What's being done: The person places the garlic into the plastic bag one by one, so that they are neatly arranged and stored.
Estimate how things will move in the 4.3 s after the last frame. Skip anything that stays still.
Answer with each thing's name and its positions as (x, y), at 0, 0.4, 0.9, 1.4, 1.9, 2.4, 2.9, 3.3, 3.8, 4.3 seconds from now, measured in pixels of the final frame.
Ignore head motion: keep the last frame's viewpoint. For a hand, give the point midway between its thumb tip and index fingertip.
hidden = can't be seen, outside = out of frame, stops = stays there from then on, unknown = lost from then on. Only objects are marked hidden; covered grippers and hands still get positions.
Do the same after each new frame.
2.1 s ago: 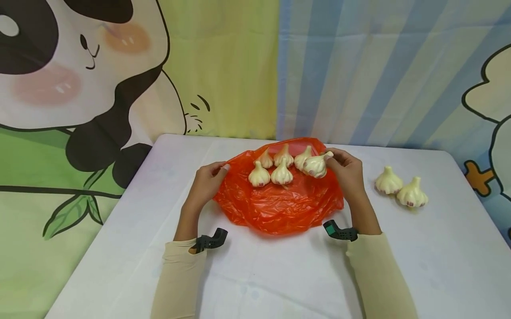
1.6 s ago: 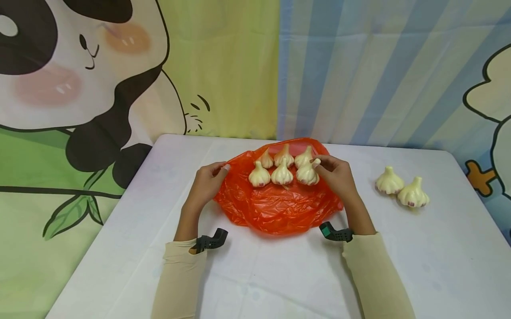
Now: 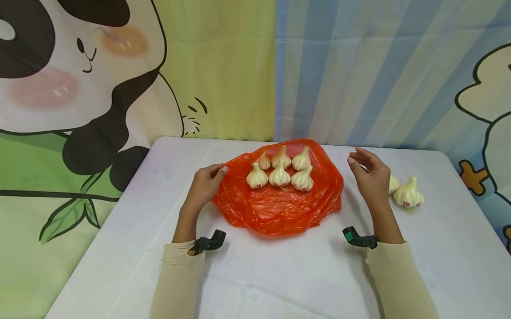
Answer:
white garlic bulb: (392, 184) (392, 184) (392, 184) (392, 184) (378, 183) (372, 181) (366, 178) (359, 179) (350, 175) (331, 173)
right hand: (353, 154) (375, 157) (384, 163) (384, 166) (380, 170) (375, 166) (369, 164) (361, 165) (355, 161) (336, 158)

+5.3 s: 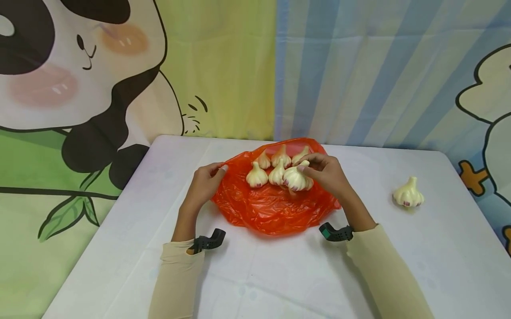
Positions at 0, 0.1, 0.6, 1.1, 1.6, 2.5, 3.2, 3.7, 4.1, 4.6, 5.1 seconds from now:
white garlic bulb: (295, 178) (293, 179) (281, 181) (268, 187) (261, 193) (261, 199) stops
right hand: (298, 167) (295, 167) (282, 169) (265, 175) (257, 182) (273, 176) (303, 176) (336, 182) (375, 181) (410, 168) (426, 169)

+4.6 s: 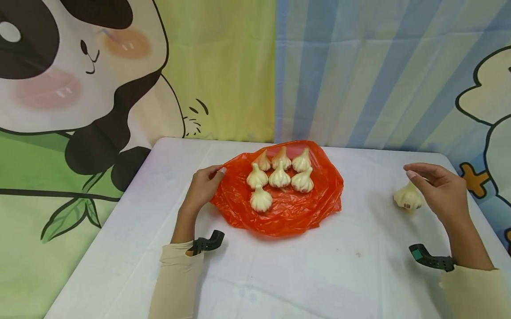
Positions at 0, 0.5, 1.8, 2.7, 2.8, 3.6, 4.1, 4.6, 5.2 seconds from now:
white garlic bulb: (407, 198) (407, 198) (396, 188) (373, 179) (370, 180) (337, 178) (318, 182) (297, 187) (288, 195)
right hand: (409, 170) (426, 171) (402, 174) (378, 165) (374, 165) (341, 164) (320, 169) (297, 176) (286, 182)

